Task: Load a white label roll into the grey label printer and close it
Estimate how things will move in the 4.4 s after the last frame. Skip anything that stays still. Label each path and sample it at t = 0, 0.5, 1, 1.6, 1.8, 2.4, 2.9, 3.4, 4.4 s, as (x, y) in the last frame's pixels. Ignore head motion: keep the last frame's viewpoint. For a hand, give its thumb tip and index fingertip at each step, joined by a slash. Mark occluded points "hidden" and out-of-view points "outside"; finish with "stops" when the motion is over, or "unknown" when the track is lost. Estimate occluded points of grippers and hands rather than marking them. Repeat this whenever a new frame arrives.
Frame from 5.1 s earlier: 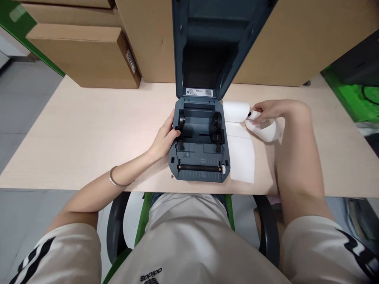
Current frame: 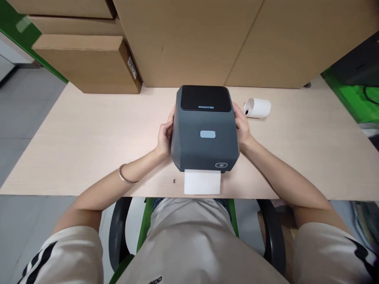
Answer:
grey label printer lid: (206, 126) (209, 122) (212, 36) (210, 40) stops
small white label roll: (258, 109) (258, 109) (258, 109) (258, 109) (258, 109) (258, 109) (259, 101) (260, 95) (198, 134)
large white label roll: (202, 182) (202, 182) (202, 182) (199, 120) (199, 118) (237, 99) (232, 106) stops
right hand: (224, 111)/(212, 95) (220, 129)/(217, 86) (226, 62)/(217, 83) (200, 132)/(196, 113) (202, 127)/(194, 110) (234, 111)/(238, 95) unknown

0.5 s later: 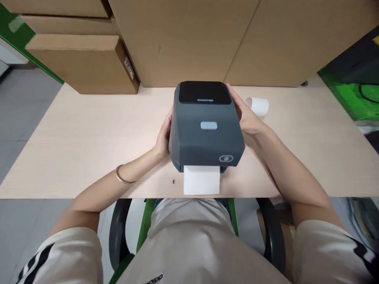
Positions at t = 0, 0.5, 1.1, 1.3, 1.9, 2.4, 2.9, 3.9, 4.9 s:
grey label printer lid: (207, 122) (210, 35) (207, 39) stops
small white label roll: (258, 106) (258, 106) (258, 106) (258, 106) (258, 106) (258, 99) (258, 94) (196, 134) (198, 139)
large white label roll: (201, 181) (201, 181) (197, 120) (197, 118) (235, 98) (231, 106) stops
right hand: (218, 129)/(216, 85) (224, 61)/(215, 83) (198, 132)/(194, 113) (201, 127)/(193, 110) (233, 111)/(236, 95) unknown

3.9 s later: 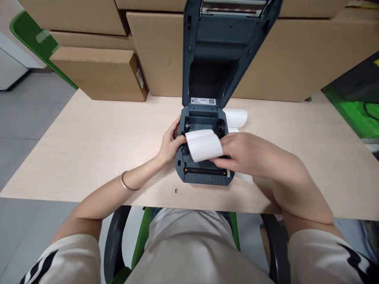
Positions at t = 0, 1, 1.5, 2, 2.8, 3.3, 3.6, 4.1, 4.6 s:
grey label printer lid: (219, 47) (219, 47) (219, 47) (221, 46) (210, 142) (210, 143) (209, 140) (231, 56) (221, 52)
small white label roll: (203, 145) (206, 151) (205, 151) (209, 155) (261, 134) stops
left hand: (188, 137)/(186, 114) (192, 138)/(185, 115) (189, 137)/(184, 114) (195, 168)/(205, 143) (189, 165)/(185, 125) (186, 142)/(182, 109) (174, 129)/(180, 110) (190, 138)/(185, 111) (193, 140)/(187, 110)
right hand: (211, 155)/(209, 159) (211, 181)/(202, 182) (231, 249)/(213, 217) (253, 78)/(229, 69) (216, 139)/(210, 91) (217, 145)/(208, 94) (222, 116)/(217, 90) (231, 92)/(233, 96) (225, 103)/(226, 106)

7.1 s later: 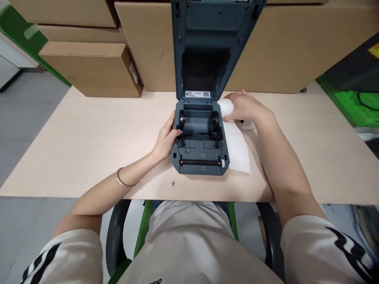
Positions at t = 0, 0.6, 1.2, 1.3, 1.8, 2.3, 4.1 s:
grey label printer lid: (210, 43) (210, 43) (210, 43) (210, 43) (210, 43) (210, 43) (204, 134)
large white label roll: (227, 107) (238, 112) (202, 122) stops
left hand: (180, 132)/(180, 108) (179, 131)/(180, 109) (179, 131)/(180, 109) (179, 131)/(180, 109) (179, 131)/(180, 108) (179, 131)/(179, 109) (175, 122)/(185, 111)
right hand: (224, 120)/(223, 108) (235, 131)/(230, 113) (200, 136)/(196, 117) (197, 135)/(196, 119) (191, 181)/(189, 164) (184, 182)/(187, 148) (211, 139)/(202, 92)

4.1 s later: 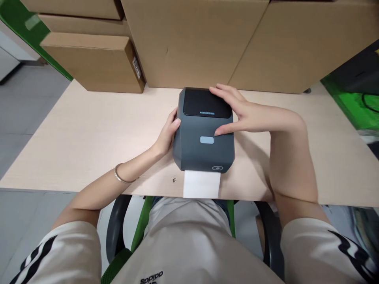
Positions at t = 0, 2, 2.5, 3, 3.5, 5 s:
grey label printer lid: (206, 131) (228, 56) (230, 53) (225, 40) (217, 34) (217, 34)
large white label roll: (201, 185) (201, 185) (201, 185) (201, 185) (201, 185) (247, 95)
left hand: (177, 118)/(187, 107) (190, 128)/(182, 105) (185, 133)/(181, 107) (185, 132)/(183, 106) (184, 132)/(184, 106) (183, 128)/(185, 107)
right hand: (213, 135)/(206, 88) (247, 62)/(222, 66) (236, 67)/(229, 79) (276, 39)/(247, 61) (257, 56)/(247, 67) (241, 113)/(248, 89)

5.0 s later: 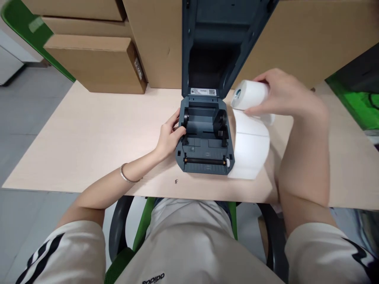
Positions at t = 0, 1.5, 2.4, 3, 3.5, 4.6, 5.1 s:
grey label printer lid: (219, 43) (219, 43) (219, 43) (219, 43) (219, 43) (219, 43) (230, 24)
small white label roll: (268, 119) hidden (204, 120) (200, 140) (203, 140) stops
large white label roll: (250, 95) (239, 102) stops
left hand: (185, 129)/(187, 108) (182, 131)/(187, 108) (183, 131)/(186, 108) (188, 131)/(183, 109) (187, 131)/(175, 104) (190, 135)/(183, 105) (194, 190)/(203, 175)

